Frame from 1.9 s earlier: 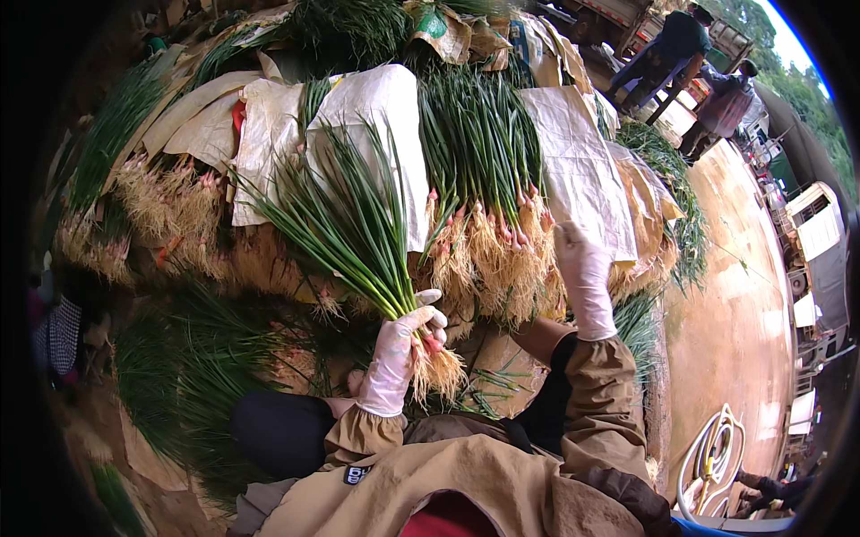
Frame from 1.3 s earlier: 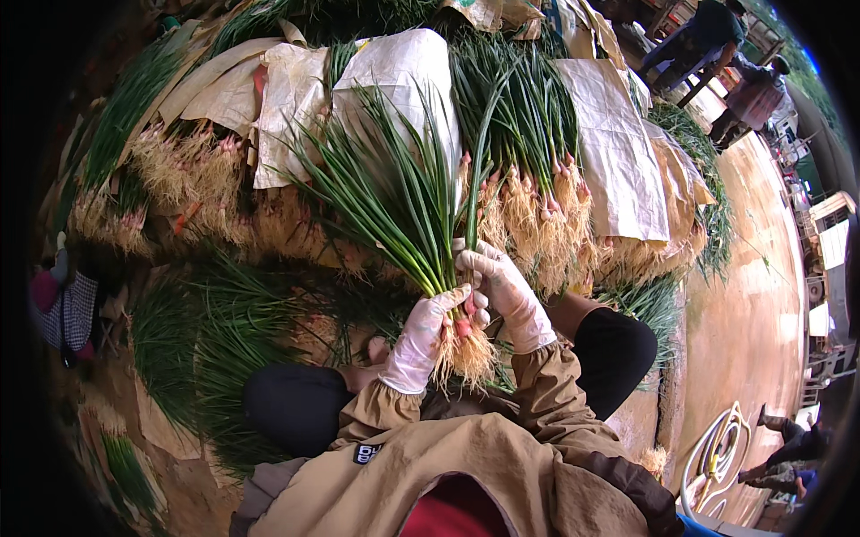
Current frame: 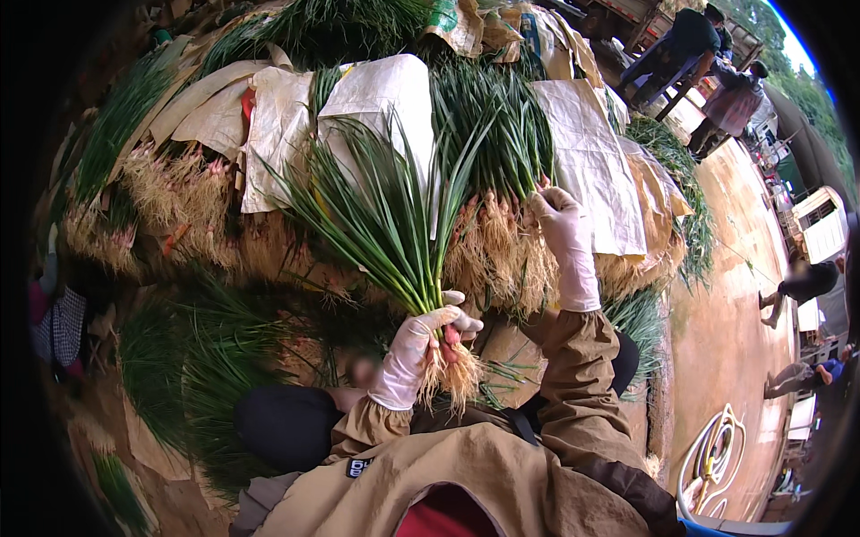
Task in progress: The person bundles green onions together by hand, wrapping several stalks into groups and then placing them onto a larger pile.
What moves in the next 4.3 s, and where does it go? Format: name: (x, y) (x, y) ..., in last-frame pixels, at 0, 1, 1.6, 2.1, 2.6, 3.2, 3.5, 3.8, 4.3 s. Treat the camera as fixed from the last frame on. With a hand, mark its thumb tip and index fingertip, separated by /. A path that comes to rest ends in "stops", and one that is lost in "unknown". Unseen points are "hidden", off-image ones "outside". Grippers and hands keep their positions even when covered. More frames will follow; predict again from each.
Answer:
bunch of green onions: (407, 262) (414, 272) (418, 264) (409, 270) (396, 262) (428, 266) (410, 268) (406, 268) (387, 262)
left hand: (453, 309)/(460, 295) (444, 317)/(456, 302) (467, 314)/(470, 313) (438, 313)/(453, 309) (429, 307)/(441, 297) (469, 323)/(473, 327) (450, 329)/(453, 327) (451, 323)/(451, 312) (438, 312)/(439, 302)
right hand: (531, 194)/(529, 203) (454, 282)/(451, 283) (487, 244)/(494, 242) (470, 326)/(477, 334) (505, 286)/(509, 292) (476, 284)/(476, 286) (464, 295)/(467, 302) (608, 263)/(595, 261) (522, 175)/(530, 170)

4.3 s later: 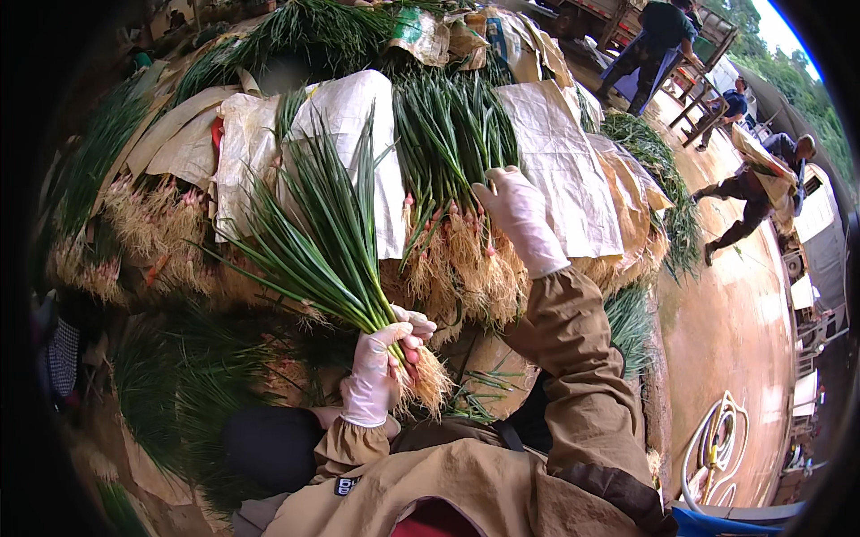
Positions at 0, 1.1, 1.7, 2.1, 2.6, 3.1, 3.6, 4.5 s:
bunch of green onions: (351, 285) (364, 289) (368, 289) (355, 278) (373, 278) (388, 277) (376, 276) (359, 282)
left hand: (405, 330)/(405, 319) (409, 332)/(416, 346) (415, 327)/(420, 329) (388, 328)/(406, 311) (422, 315)/(429, 309) (440, 331)/(446, 323) (436, 327)/(449, 331) (403, 326)/(419, 304)
right hand: (483, 183)/(491, 177) (424, 308)/(418, 310) (415, 304)/(419, 307) (457, 311)/(475, 306) (432, 282)/(432, 280) (449, 277)/(451, 281) (458, 268)/(452, 282) (491, 182)/(502, 182)

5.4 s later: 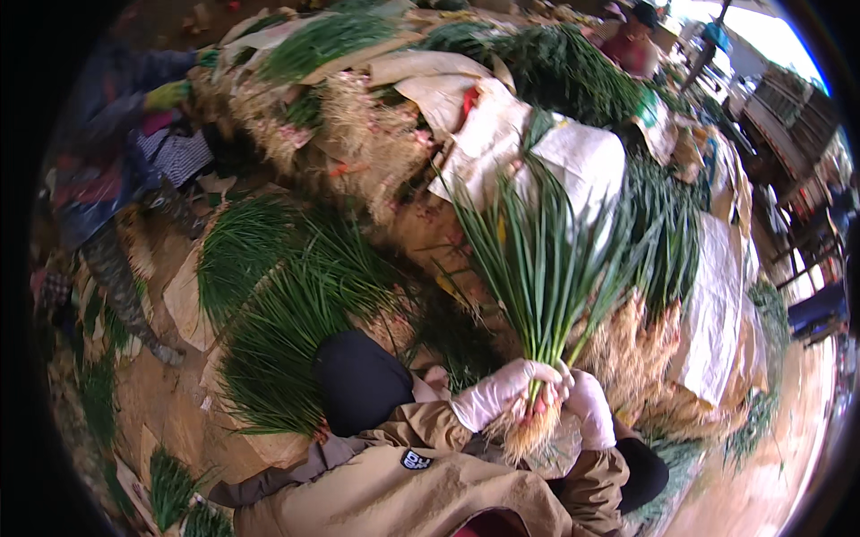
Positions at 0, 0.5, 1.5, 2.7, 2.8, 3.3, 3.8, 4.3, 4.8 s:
bunch of green onions: (547, 315) (572, 275) (543, 329) (546, 322) (543, 319) (540, 310) (538, 323) (535, 320) (536, 329)
left hand: (558, 374)/(567, 382) (551, 389)/(557, 393) (547, 392)/(555, 392) (551, 378)/(562, 378) (543, 374)/(560, 368) (549, 373)/(562, 368) (551, 374)/(557, 374) (538, 374)/(556, 372) (541, 385)/(550, 382)
right hand: (561, 377)/(565, 382) (475, 202)/(479, 191) (593, 312)/(576, 321) (600, 341)/(591, 353) (561, 382)/(569, 392) (659, 296)/(653, 305) (577, 340)/(566, 341) (567, 398)/(574, 407) (577, 351)/(569, 355)

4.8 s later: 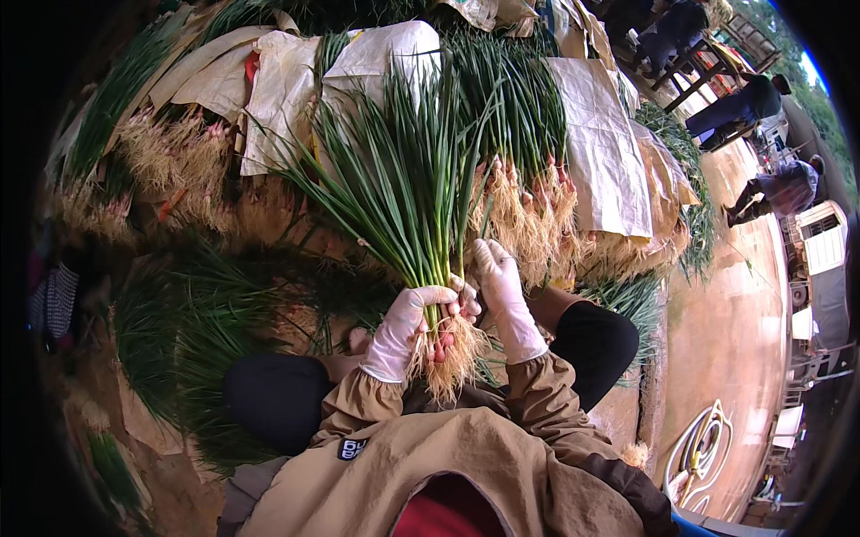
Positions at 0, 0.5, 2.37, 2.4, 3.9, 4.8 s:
bunch of green onions: (415, 242) (417, 237) (408, 218) (407, 222) (418, 236) (407, 230)
left hand: (450, 296)/(459, 288) (449, 292)/(458, 305) (450, 276)/(459, 270) (451, 277)/(460, 271) (456, 283)/(465, 274) (426, 286)/(451, 259)
right hand: (475, 242)/(469, 250) (459, 235)/(453, 248) (512, 187)/(514, 194) (499, 209)/(503, 213) (477, 254)/(466, 257) (470, 299)/(474, 296)

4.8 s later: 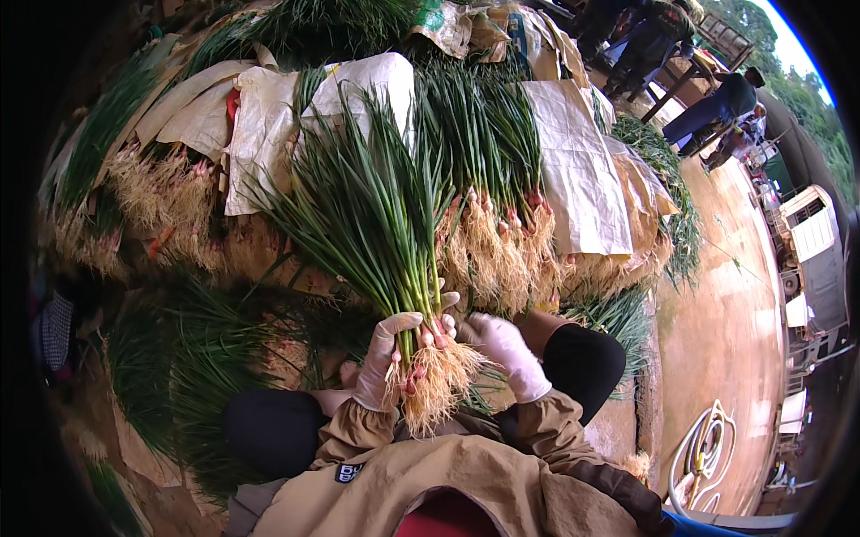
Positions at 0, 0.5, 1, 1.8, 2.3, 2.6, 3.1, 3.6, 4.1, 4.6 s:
bunch of green onions: (399, 263) (405, 264) (412, 270) (409, 266) (372, 261) (385, 259) (398, 267) (400, 267) (387, 258) (394, 261)
left hand: (418, 319)/(443, 290) (435, 312)/(452, 302) (426, 331)/(450, 322) (432, 324)/(447, 336) (394, 320)/(424, 282) (411, 315)/(433, 304) (436, 308)/(453, 299) (434, 315)/(451, 305) (410, 313)/(445, 295) (420, 313)/(446, 303)
right hand: (464, 327)/(468, 324) (470, 284)/(475, 287) (462, 261)/(452, 266) (455, 267)/(445, 280) (489, 213)/(495, 216) (525, 167)/(530, 174) (455, 264)/(448, 264) (462, 249)/(446, 255) (481, 185)/(491, 196) (468, 247)/(459, 246)

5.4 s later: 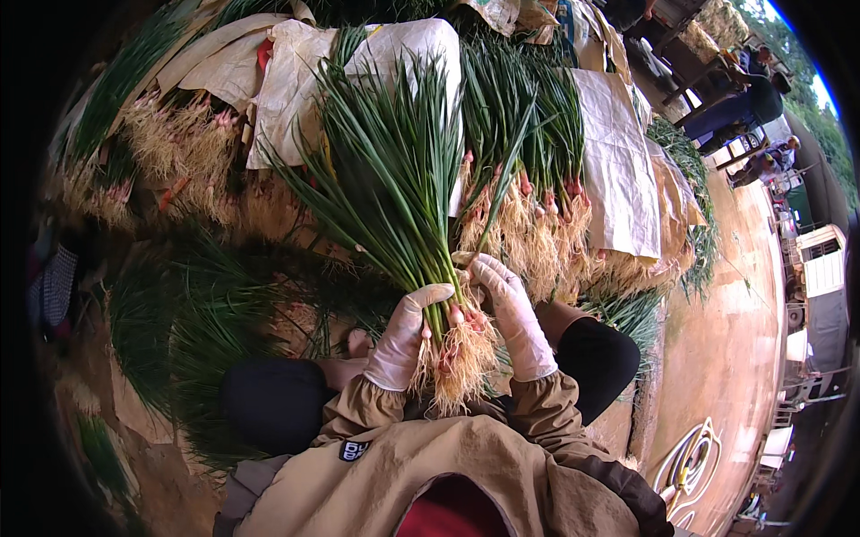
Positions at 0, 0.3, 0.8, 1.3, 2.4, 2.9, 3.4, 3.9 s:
left hand: (445, 288)/(460, 283) (453, 299)/(463, 303) (438, 297)/(455, 288) (422, 297)/(460, 277) (444, 294)/(456, 305) (443, 297)/(470, 290) (421, 294)/(433, 321) (437, 305)/(453, 320)
right hand: (480, 265)/(464, 257) (486, 232)/(482, 232) (477, 250)/(472, 260) (507, 145)/(523, 151) (466, 245)/(471, 242) (484, 284)/(478, 284) (465, 252)/(468, 245) (508, 259)/(510, 252)

